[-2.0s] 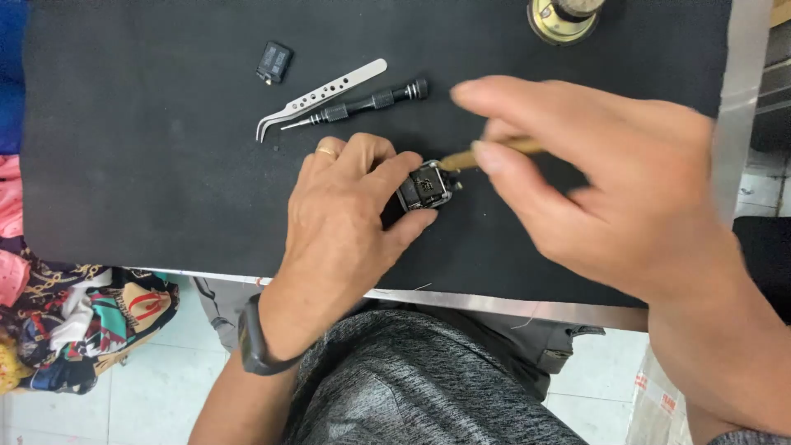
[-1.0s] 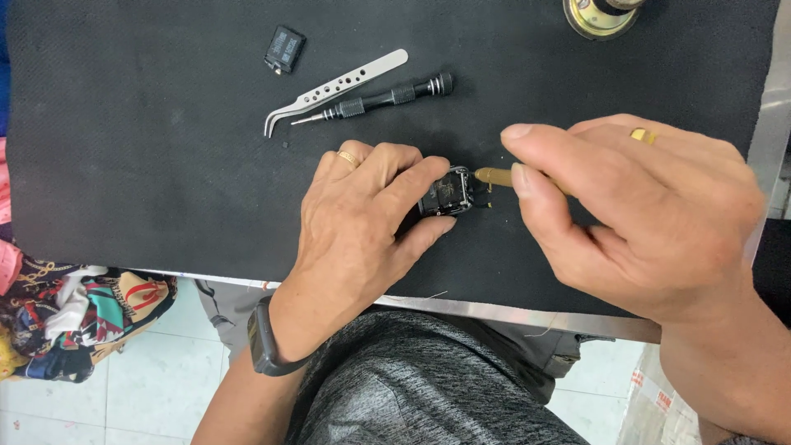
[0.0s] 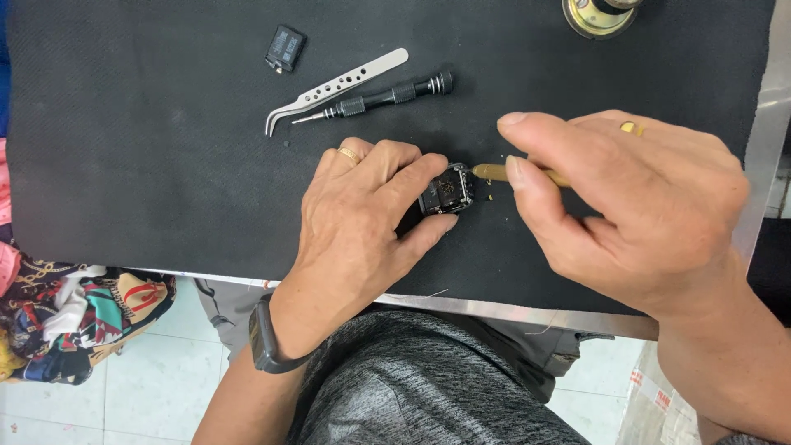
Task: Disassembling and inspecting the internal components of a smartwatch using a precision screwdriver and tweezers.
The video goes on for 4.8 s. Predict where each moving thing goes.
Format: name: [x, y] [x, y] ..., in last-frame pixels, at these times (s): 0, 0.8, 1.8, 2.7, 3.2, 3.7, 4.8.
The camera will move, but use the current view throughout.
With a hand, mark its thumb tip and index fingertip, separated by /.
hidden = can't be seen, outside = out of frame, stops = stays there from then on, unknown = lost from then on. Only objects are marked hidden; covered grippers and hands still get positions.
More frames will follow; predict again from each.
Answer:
gold precision screwdriver: [497, 173] [491, 173] [490, 168] [482, 167] [462, 161] [464, 158] hidden
right hand: [541, 133]/[518, 131] [536, 129]/[509, 129] [536, 126]/[510, 126] [526, 122]/[499, 118] [472, 106]/[451, 105] [490, 116]/[449, 101] [471, 110]/[435, 90]

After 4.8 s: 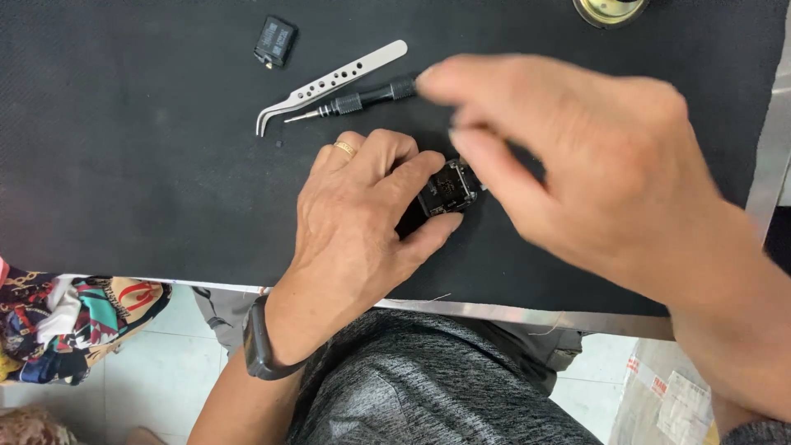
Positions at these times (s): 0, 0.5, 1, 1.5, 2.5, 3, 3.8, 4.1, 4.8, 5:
gold precision screwdriver: hidden hidden [497, 144] [498, 144] [501, 185] [502, 205] [498, 204] stops
right hand: [475, 110]/[436, 89] [481, 121]/[445, 114] [470, 124]/[453, 101] [472, 112]/[453, 91] [505, 127]/[493, 127] [510, 187]/[535, 183] [508, 185]/[531, 196] [508, 187]/[525, 196] stops

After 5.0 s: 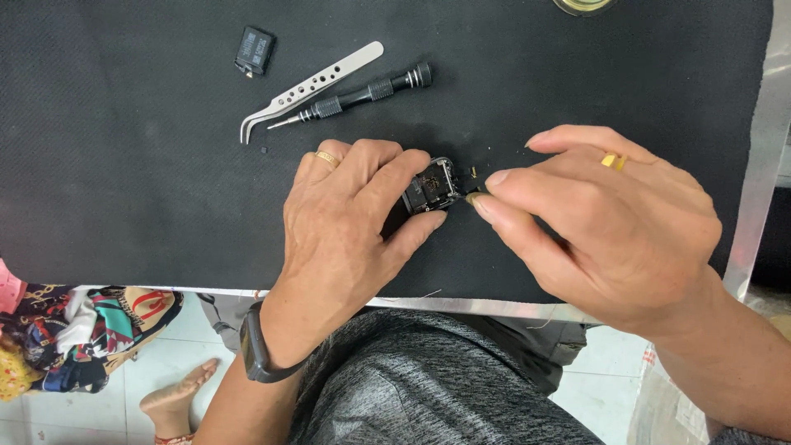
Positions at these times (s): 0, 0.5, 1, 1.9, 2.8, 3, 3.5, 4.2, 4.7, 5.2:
left hand: [443, 204]/[424, 160] [439, 205]/[421, 162] [440, 204]/[419, 162] [435, 200]/[423, 166] [437, 208]/[422, 165] [437, 201]/[420, 163] [440, 201]/[420, 164] [432, 208]/[425, 163] [421, 210]/[440, 181] [420, 213]/[419, 164]
right hand: [482, 183]/[500, 192] [486, 170]/[462, 177] [462, 189]/[430, 159] [473, 192]/[442, 198] [460, 176]/[447, 181] [469, 181]/[430, 196] [474, 185]/[438, 186] [473, 191]/[455, 203] [496, 219]/[482, 228] [505, 201]/[500, 206]

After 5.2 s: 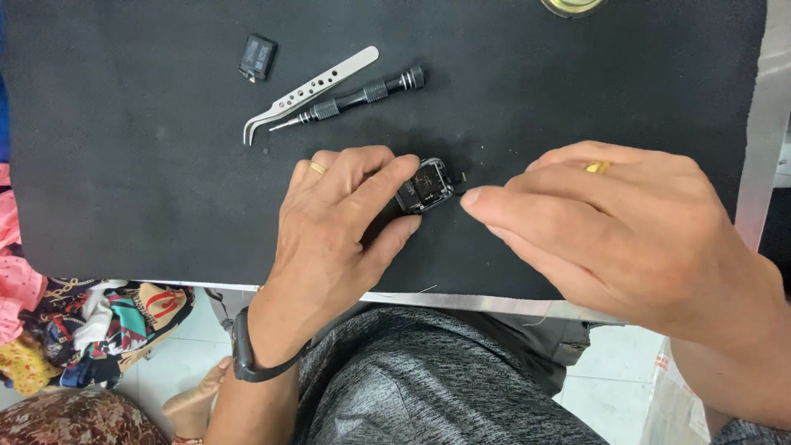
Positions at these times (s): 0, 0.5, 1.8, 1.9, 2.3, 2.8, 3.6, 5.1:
opened black smartwatch body: [425, 187] [429, 192] [446, 206] [445, 207] [439, 201] [438, 200] stops
gold precision screwdriver: hidden [454, 199] [477, 203] [492, 211] hidden hidden hidden hidden
left hand: [414, 212]/[412, 164] [411, 210]/[422, 171] [387, 198]/[437, 212] [388, 198]/[437, 210] [392, 202]/[436, 207] [393, 203]/[436, 211] [394, 204]/[436, 207] [400, 205]/[439, 203]
right hand: [490, 197]/[484, 202] [476, 194]/[479, 202] [490, 181]/[482, 183] [510, 177]/[493, 190] [469, 208]/[465, 197] [472, 192]/[464, 205] [475, 191]/[466, 198] [477, 186]/[462, 197]

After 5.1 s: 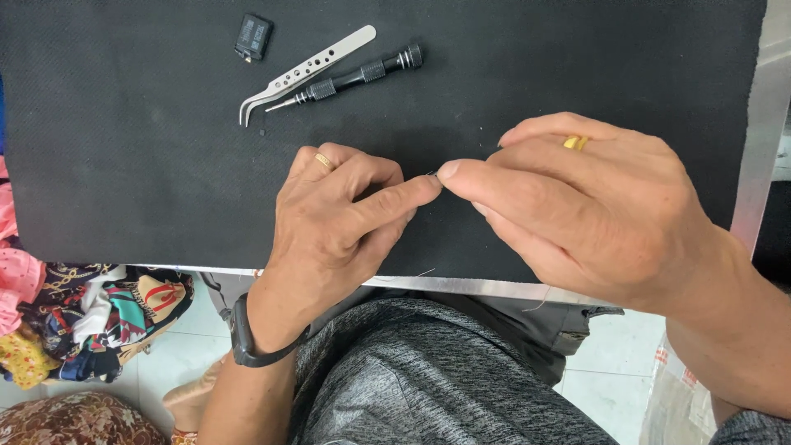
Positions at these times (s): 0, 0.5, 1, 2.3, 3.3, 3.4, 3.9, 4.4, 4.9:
opened black smartwatch body: [433, 176] [434, 175] [439, 177] [339, 139] [344, 146] [346, 148] [357, 157] [350, 156] [341, 144]
gold precision screwdriver: hidden hidden hidden [498, 201] [409, 186] [411, 185] [423, 196] [421, 198] [413, 196]
left hand: [398, 186]/[438, 182] [399, 185]/[437, 187] [400, 184]/[438, 186] [325, 160]/[305, 136] [365, 180]/[298, 109] [365, 179]/[305, 114] [388, 172]/[323, 131] [376, 183]/[308, 122] [355, 184]/[303, 109]
right hand: [476, 161]/[460, 170] [470, 165]/[463, 170] [443, 159]/[454, 159] [507, 149]/[479, 150] [352, 128]/[355, 158] [352, 129]/[363, 165] [365, 141]/[383, 175] [365, 142]/[375, 181] [365, 131]/[390, 171]

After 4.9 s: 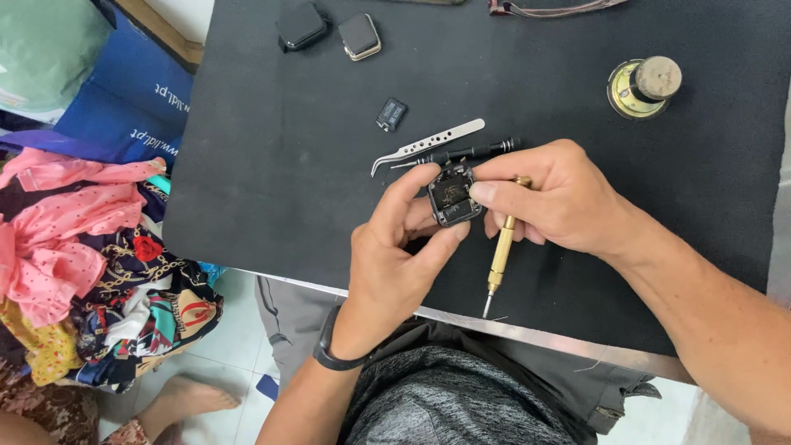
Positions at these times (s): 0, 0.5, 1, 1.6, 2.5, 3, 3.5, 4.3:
opened black smartwatch body: [454, 197] [462, 212] [464, 216] [473, 209] [473, 211] [473, 207] stops
gold precision screwdriver: [503, 245] [491, 258] [492, 262] [506, 258] [502, 248] [509, 247] stops
left hand: [460, 228]/[434, 167] [472, 237]/[446, 177] [482, 244]/[456, 178] [488, 241]/[471, 180] [495, 243]/[475, 196] [471, 236]/[461, 177] [470, 233]/[460, 171] [468, 232]/[458, 171]
right hand: [474, 190]/[484, 223] [482, 207]/[478, 216] [485, 206]/[480, 216] [496, 197]/[490, 214] [500, 186]/[507, 234] [503, 203]/[496, 223] [505, 195]/[510, 224] [501, 198]/[494, 209]

